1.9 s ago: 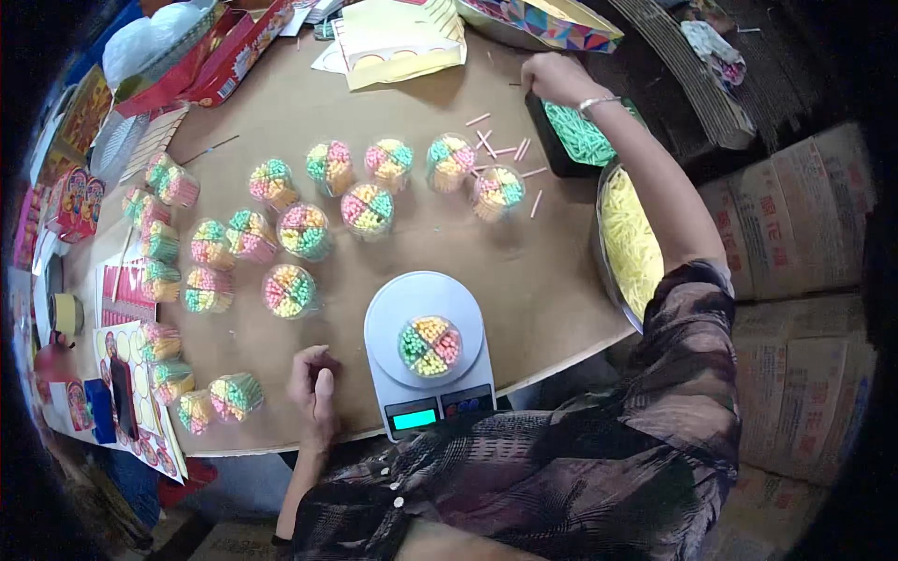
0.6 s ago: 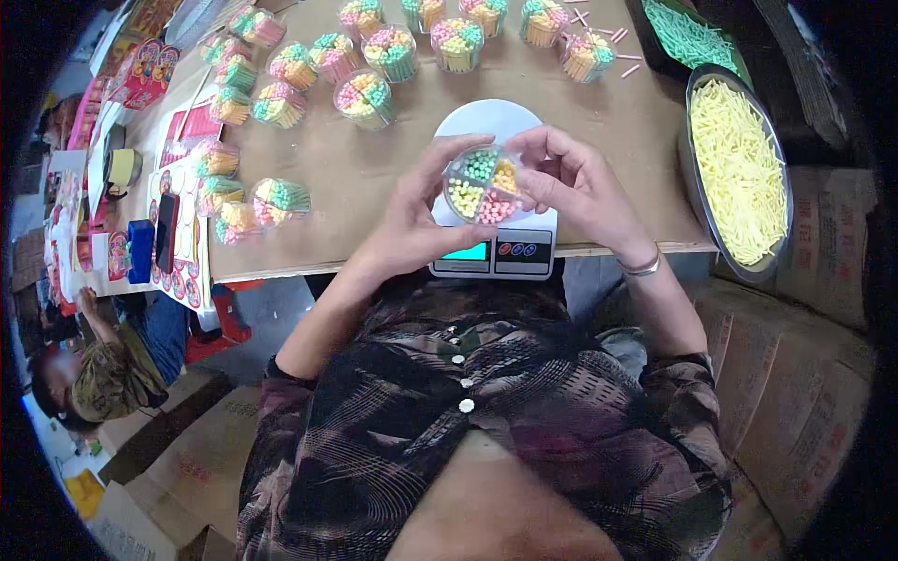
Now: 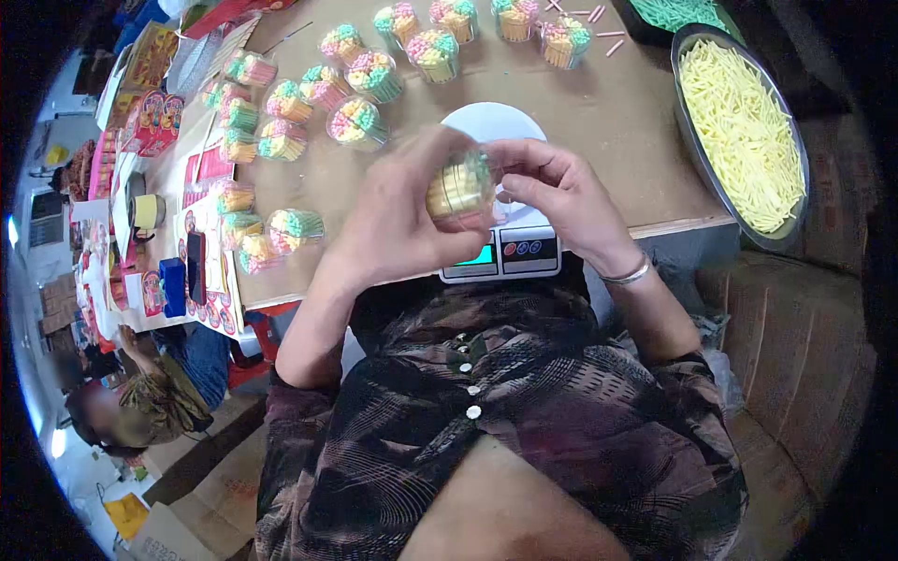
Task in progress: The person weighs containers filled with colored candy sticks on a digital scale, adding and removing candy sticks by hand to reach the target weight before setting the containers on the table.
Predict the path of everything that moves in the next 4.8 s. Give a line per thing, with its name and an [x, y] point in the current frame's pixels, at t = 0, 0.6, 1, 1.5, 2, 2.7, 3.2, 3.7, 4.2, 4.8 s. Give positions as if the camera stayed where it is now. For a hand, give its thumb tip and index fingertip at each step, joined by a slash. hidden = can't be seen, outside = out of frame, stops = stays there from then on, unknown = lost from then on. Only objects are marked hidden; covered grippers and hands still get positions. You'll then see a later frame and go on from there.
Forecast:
clear cup of colored candy sticks: [460, 191] [466, 191] [475, 199] [483, 159] stops
left hand: [467, 220]/[462, 157] [471, 226]/[466, 172] [482, 232]/[484, 170] [486, 195]/[479, 132] [381, 227]/[370, 173] [303, 257]/[296, 141] [285, 73]/[273, 22] [260, 103]/[220, 34] unknown
right hand: [499, 183]/[476, 155] [495, 179]/[477, 163] [511, 171]/[503, 169] outside [582, 137]/[576, 132] [587, 174]/[570, 143] [685, 118]/[677, 51] unknown

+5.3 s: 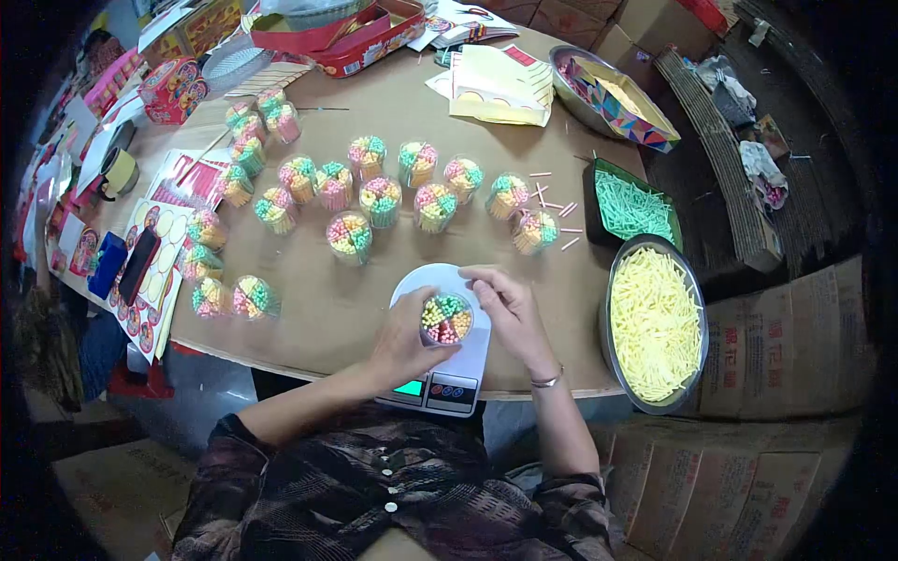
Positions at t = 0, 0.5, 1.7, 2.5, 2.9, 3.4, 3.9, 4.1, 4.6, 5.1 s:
clear cup of colored candy sticks: [446, 318] [442, 322] [443, 322] [443, 313] [443, 313] [273, 245] [242, 246] [233, 246] stops
clear cup of colored candy sticks: [275, 209] [275, 209] [275, 209] [275, 209] [275, 209] [275, 209] [276, 207] [307, 230] [450, 306] [450, 306]
left hand: [447, 352]/[433, 291] [427, 348]/[446, 293] [421, 350]/[444, 297] [355, 351]/[353, 287] [381, 348]/[382, 287] [283, 251]/[259, 220] [276, 219]/[259, 192] [324, 249]/[306, 209] [373, 319]/[355, 257] [297, 328]/[294, 306]
right hand: [479, 286]/[463, 273] [464, 319]/[451, 298] [484, 305]/[482, 303] [544, 288]/[542, 280] [535, 307]/[535, 300] [527, 266]/[524, 259] [529, 254]/[527, 245] [542, 269]/[539, 259] [547, 287]/[543, 278] [531, 288]/[527, 279]

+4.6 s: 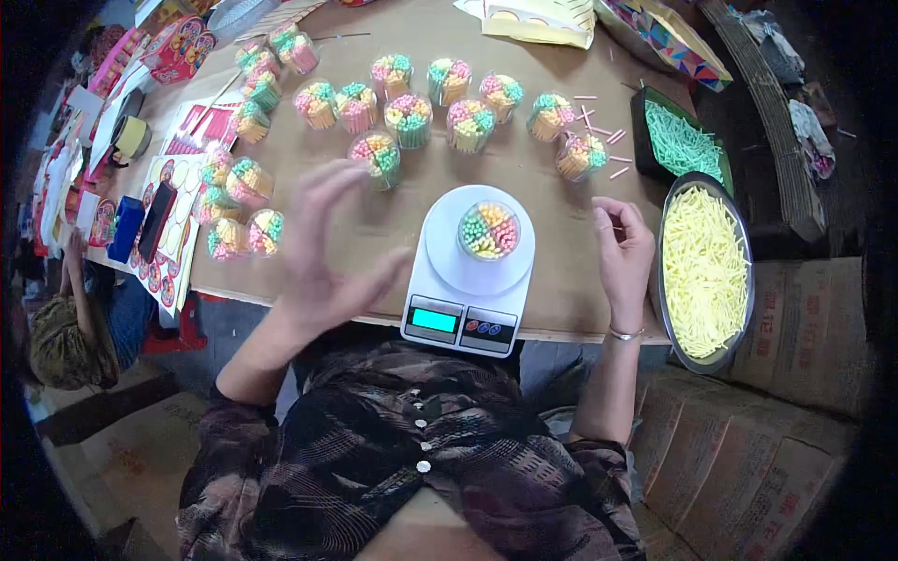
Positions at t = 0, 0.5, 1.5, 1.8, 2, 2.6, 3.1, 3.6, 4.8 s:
clear cup of colored candy sticks: [488, 230] [488, 230] [469, 246] [495, 242] [488, 241] [485, 248] [480, 261] [479, 259] [467, 242]
left hand: [396, 245]/[370, 170] [313, 261]/[308, 237] [467, 273]/[478, 209] [480, 265]/[504, 205] [477, 270]/[497, 209] [472, 277]/[497, 216] [467, 291]/[493, 231] [469, 290]/[492, 229] [459, 270]/[481, 208]
right hand: [599, 216]/[594, 206] [581, 216]/[576, 205] [505, 260]/[496, 225] [521, 257]/[511, 220] [516, 255]/[502, 224] [524, 257]/[520, 249] [510, 247]/[506, 236] [522, 244]/[519, 238] [528, 212]/[511, 204]

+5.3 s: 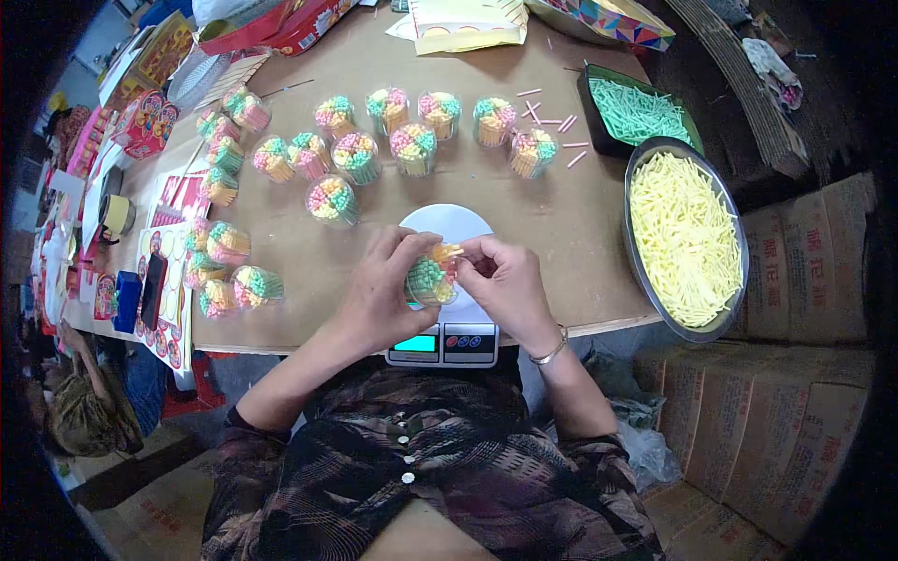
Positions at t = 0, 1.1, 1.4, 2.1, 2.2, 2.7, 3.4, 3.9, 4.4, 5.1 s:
pink candy stick: hidden hidden hidden hidden hidden [605, 264] [596, 110] [570, 161] stops
right hand: [457, 265]/[457, 259] [473, 266]/[467, 262] [459, 285]/[455, 282] [457, 292]/[458, 292] [464, 290]/[466, 288] [601, 238]/[596, 242] [608, 104]/[599, 104] [573, 149]/[571, 146] [602, 162]/[586, 151] [545, 249]/[541, 241]

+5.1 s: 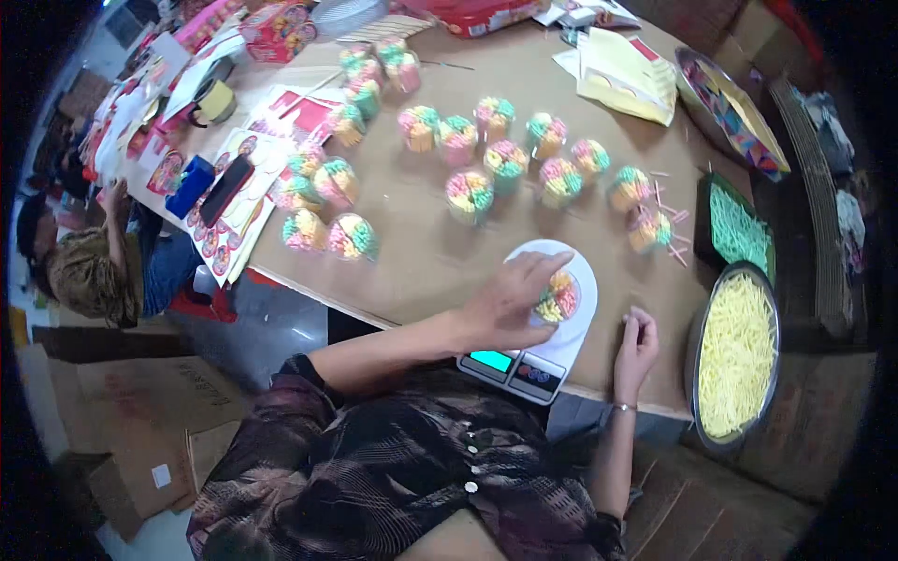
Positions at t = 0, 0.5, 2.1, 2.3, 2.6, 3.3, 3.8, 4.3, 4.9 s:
clear cup of colored candy sticks: [556, 297] [380, 185] stops
clear cup of colored candy sticks: [418, 128] [418, 128] [418, 128] [418, 128] [418, 128] [500, 319] [528, 309] [521, 315] [548, 330]
left hand: [545, 321]/[568, 256] [388, 194]/[386, 155] [423, 286]/[429, 290] [432, 288]/[435, 288] [526, 312]/[531, 252] [522, 344]/[552, 295] [562, 309]/[569, 300] [564, 308]/[564, 309] [546, 350]/[579, 321]

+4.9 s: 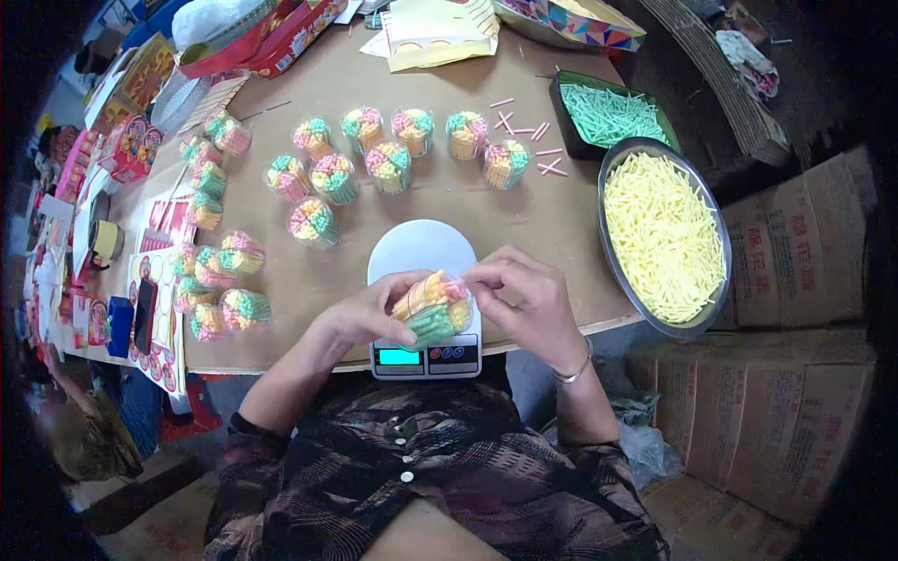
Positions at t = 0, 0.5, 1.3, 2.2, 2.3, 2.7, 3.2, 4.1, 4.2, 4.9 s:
clear cup of colored candy sticks: [432, 309] [436, 289] [298, 310] [308, 308] [309, 307] [403, 265] [415, 259] [415, 259] [415, 259] [223, 190]
pink candy stick: [456, 282] [460, 250] hidden [538, 38] [536, 79] [541, 210] [519, 212] stops
left hand: [414, 334]/[445, 289] [426, 328]/[444, 261] [320, 322]/[277, 293] [330, 328]/[294, 291] [329, 326]/[291, 290] [412, 290]/[387, 239] [409, 296]/[379, 233] [386, 305]/[366, 253] [396, 303]/[376, 249] [238, 201]/[212, 179]
right hand: [480, 292]/[470, 277] [490, 259]/[482, 242] outside/[544, 2] [555, 26]/[552, 26] [555, 58]/[553, 58] [554, 192]/[550, 189] [536, 200]/[534, 201] stops

